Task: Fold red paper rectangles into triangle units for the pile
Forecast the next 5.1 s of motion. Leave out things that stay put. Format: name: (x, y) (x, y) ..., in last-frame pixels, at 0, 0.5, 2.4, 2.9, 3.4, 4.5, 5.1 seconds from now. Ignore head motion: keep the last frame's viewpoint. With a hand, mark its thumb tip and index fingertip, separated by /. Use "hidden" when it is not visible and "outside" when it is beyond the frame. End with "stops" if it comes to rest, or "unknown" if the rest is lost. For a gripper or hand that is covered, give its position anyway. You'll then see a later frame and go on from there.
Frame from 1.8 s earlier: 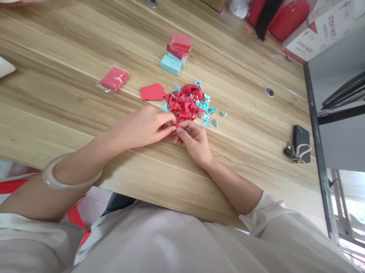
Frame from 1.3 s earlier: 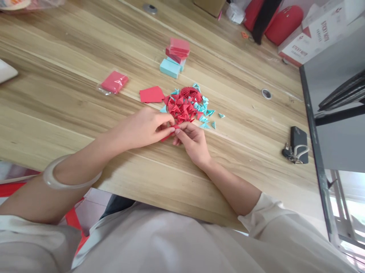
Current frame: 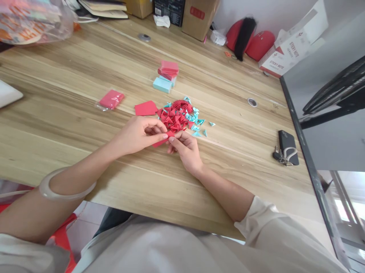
red paper rectangle: (165, 140) (168, 136) (163, 140) (163, 139) hidden (168, 132) (168, 133)
right hand: (169, 136)/(171, 142) (172, 136)/(172, 142) (166, 140)/(168, 141) (166, 139)/(168, 140) (170, 136)/(171, 139) (171, 135)/(172, 134) (168, 137)/(172, 138)

